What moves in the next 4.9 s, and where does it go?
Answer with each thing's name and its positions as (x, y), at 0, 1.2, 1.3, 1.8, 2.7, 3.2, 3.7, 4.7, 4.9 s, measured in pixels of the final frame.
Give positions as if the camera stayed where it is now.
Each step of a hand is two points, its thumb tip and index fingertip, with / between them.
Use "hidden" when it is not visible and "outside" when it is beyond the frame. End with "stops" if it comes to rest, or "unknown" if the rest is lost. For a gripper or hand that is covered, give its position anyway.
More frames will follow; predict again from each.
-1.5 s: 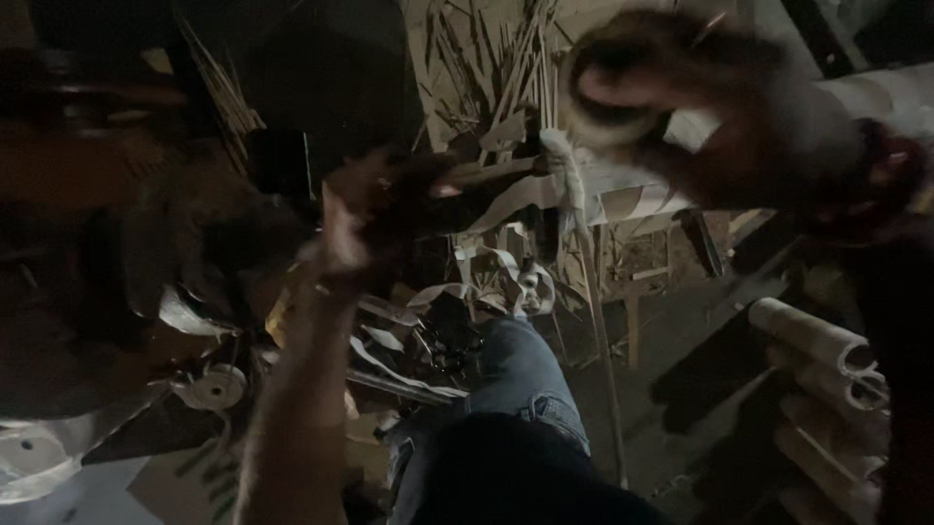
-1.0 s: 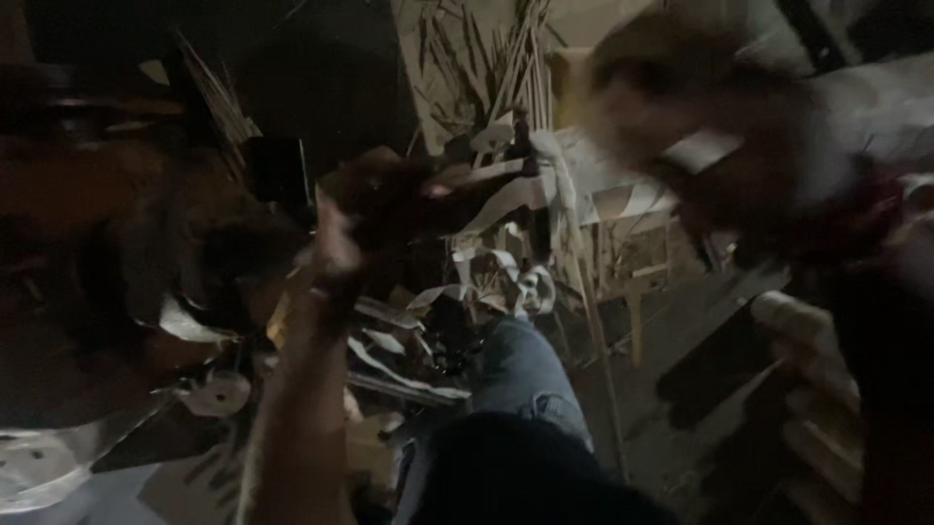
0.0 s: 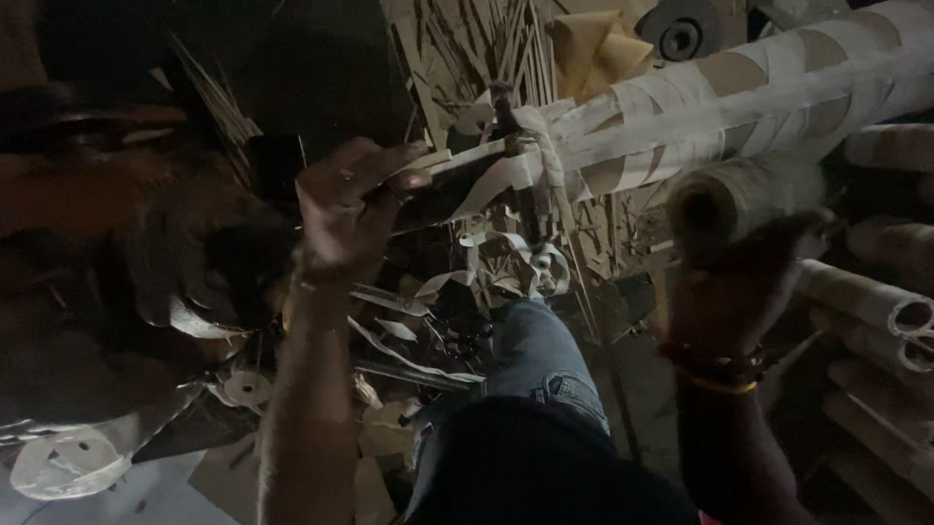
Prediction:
roll of clear tape: (744, 201) (605, 168) (595, 182) (564, 226) hidden hidden hidden hidden hidden
flat slotted metal bar: hidden hidden hidden hidden hidden hidden (222, 399) (764, 212) (629, 149)
long narrow cardboard strip: (591, 314) (591, 314) (591, 314) (591, 314) (591, 314) (591, 314) (591, 314) (595, 449) (567, 453)
right hand: (733, 222)/(806, 206) (620, 207)/(636, 198) (598, 200)/(617, 193) (574, 226)/(594, 213) (348, 305)/(311, 295) (347, 269)/(343, 253) (293, 409)/(267, 364) (687, 281)/(684, 260) (643, 223)/(623, 214)

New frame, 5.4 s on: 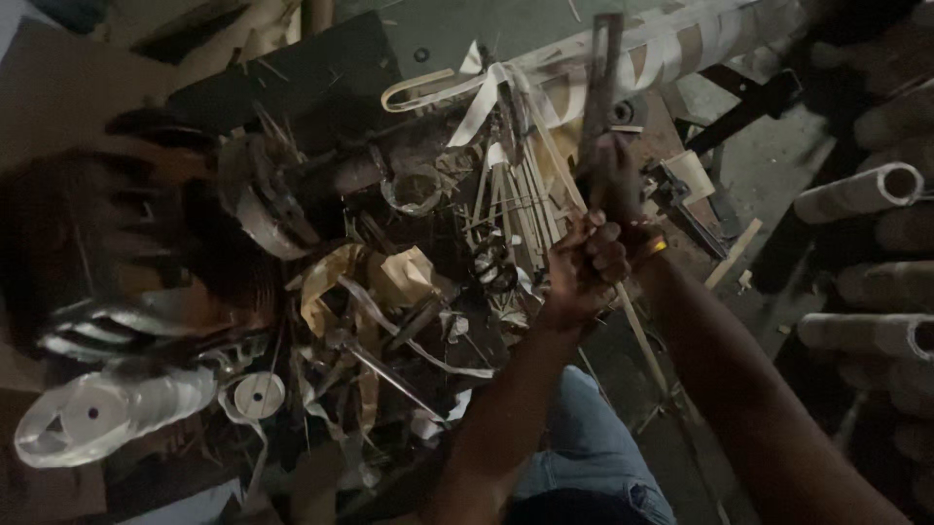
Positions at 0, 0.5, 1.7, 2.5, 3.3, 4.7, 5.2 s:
flat slotted metal bar: (598, 102) (549, 102) (566, 86) (538, 91) (553, 82) (596, 101) (579, 91)
long narrow cardboard strip: (606, 255) (594, 247) (587, 238) (578, 250) (578, 237) (588, 255) (588, 255)
left hand: (575, 222)/(594, 220) (612, 293)/(635, 297) (561, 212)/(579, 212) (588, 275)/(615, 290) (568, 237)/(589, 257) (492, 91)/(494, 80) (483, 119)/(478, 107)
right hand: (596, 148)/(585, 147) (575, 140)/(564, 144) (588, 125)/(575, 136) (573, 126)/(566, 135) (576, 114)/(575, 142) (607, 159)/(599, 136) (591, 161)/(600, 121)

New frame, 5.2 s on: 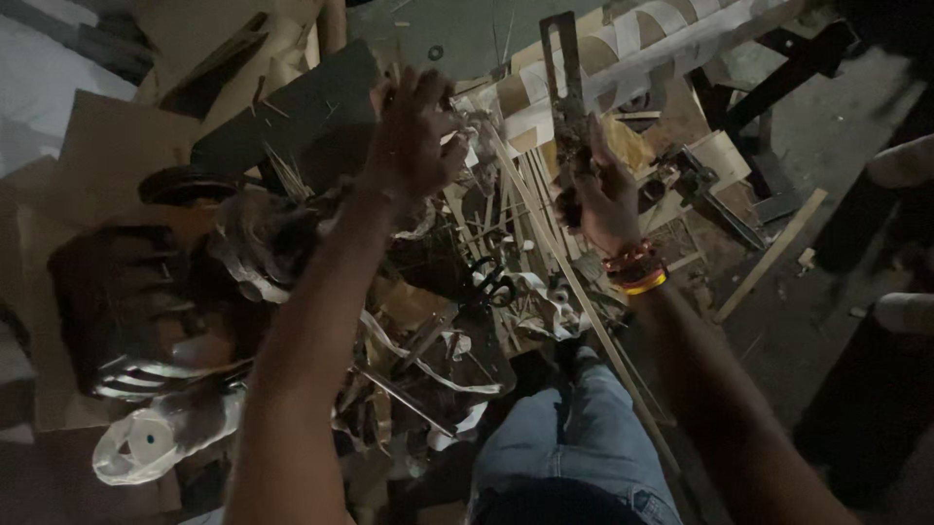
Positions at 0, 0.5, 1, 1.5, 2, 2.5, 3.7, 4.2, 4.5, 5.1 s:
flat slotted metal bar: (566, 99) (515, 121) (570, 92) (647, 203) (806, 66) hidden hidden hidden hidden hidden
left hand: (462, 143)/(459, 129) (462, 140)/(459, 129) (462, 148)/(462, 133) (460, 139)/(464, 128) (464, 139)/(465, 130) (465, 140)/(468, 128) (472, 132)/(476, 124) (440, 137)/(447, 119) (444, 134)/(451, 126) (455, 137)/(451, 114)
right hand: (583, 173)/(593, 128) (562, 167)/(562, 146) (580, 162)/(602, 122) (628, 253)/(637, 241) (710, 98)/(748, 73) outside outside (521, 76)/(548, 9) unknown

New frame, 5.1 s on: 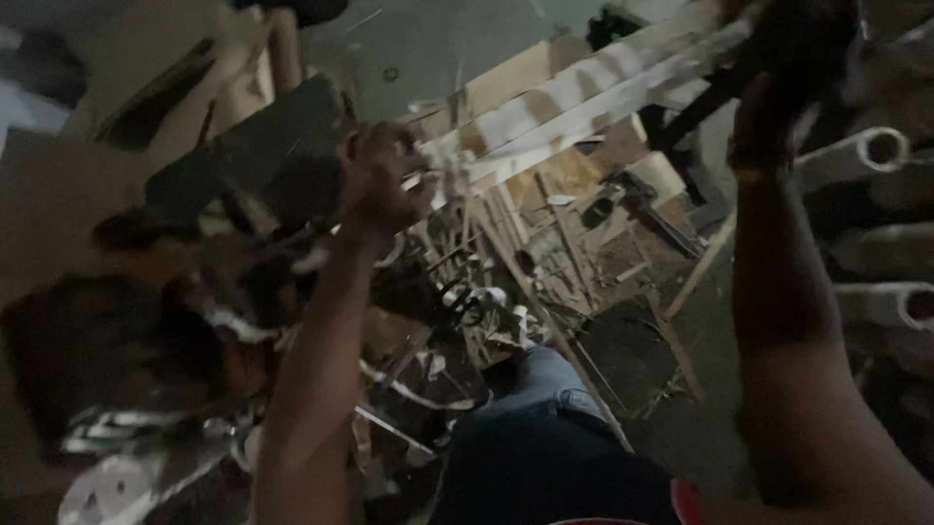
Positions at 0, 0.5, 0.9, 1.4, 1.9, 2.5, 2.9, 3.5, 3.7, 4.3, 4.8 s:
left hand: (425, 182)/(421, 159) (426, 187)/(410, 139) (429, 192)/(421, 138) (423, 181)/(412, 132) (420, 184)/(414, 136) (417, 184)/(411, 138) (414, 182)/(410, 138) (416, 179)/(409, 136) stops
right hand: (692, 57)/(736, 7) (407, 294)/(396, 254) (393, 292)/(378, 265) (490, 244)/(492, 231) (553, 153)/(557, 147) (621, 120)/(620, 123) (641, 85)/(644, 101) (637, 80)/(644, 89) (675, 78)/(675, 75) (557, 167)/(580, 127) (497, 159)/(492, 172)

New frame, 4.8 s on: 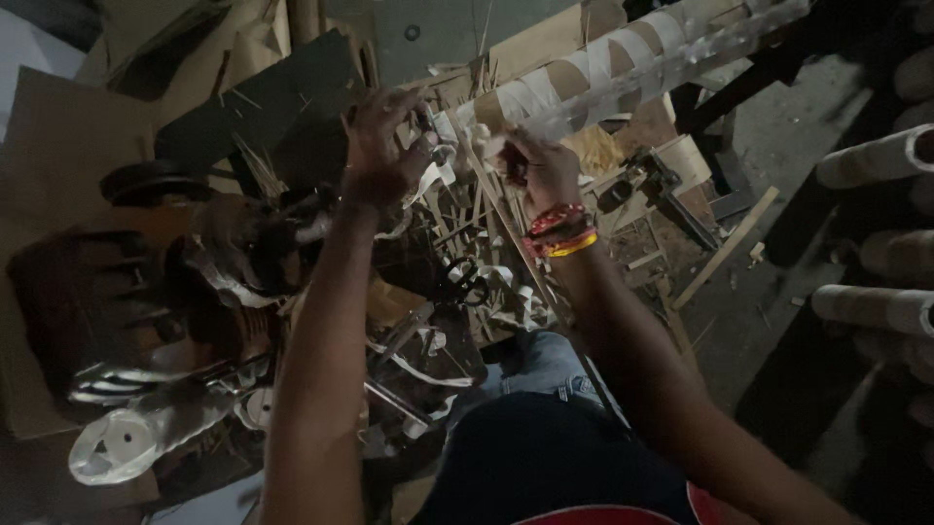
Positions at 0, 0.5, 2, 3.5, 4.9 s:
right hand: (515, 132)/(509, 145) (501, 170)/(491, 135) (641, 102)/(661, 103) (490, 137)/(493, 139) (494, 143)/(521, 71)

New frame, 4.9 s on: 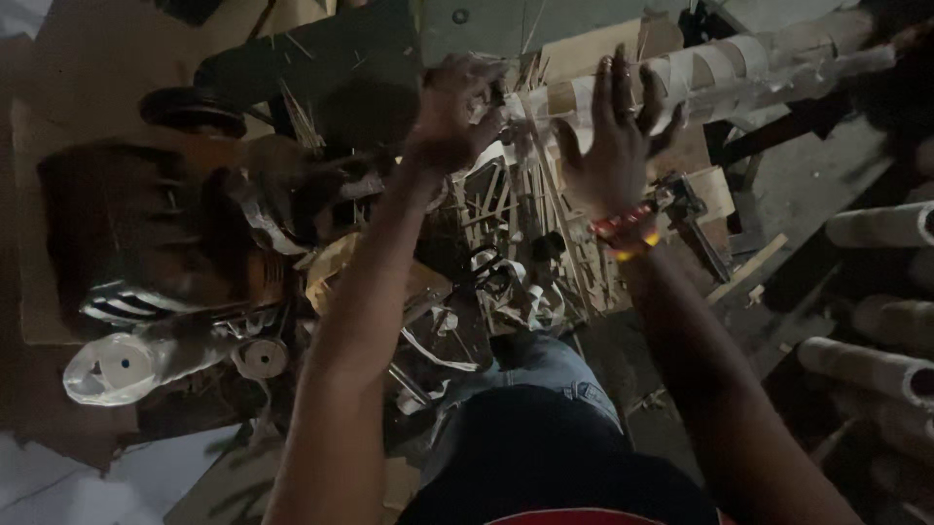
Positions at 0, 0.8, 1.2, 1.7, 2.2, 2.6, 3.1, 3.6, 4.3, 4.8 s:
long narrow cardboard strip: (581, 262) (575, 257) (574, 270) (594, 308) (591, 340) (581, 342) (584, 336) (576, 333) (577, 322) (575, 287)
left hand: (499, 121)/(499, 74) (506, 120)/(509, 68) (504, 117)/(506, 63) (506, 195)/(501, 181) (582, 267)/(598, 261) (575, 252)/(588, 249) (568, 250)/(598, 236) (558, 249)/(595, 233) (556, 238)/(592, 221) (551, 193)/(578, 181)
right hand: (561, 126)/(609, 60) (554, 173)/(550, 176) (576, 258)/(567, 270) (611, 375)/(604, 396) (603, 384)/(587, 396) (597, 377)/(587, 384) (599, 363)/(590, 381) (588, 357)/(579, 376) (586, 340)/(576, 359) (583, 307)/(574, 330)

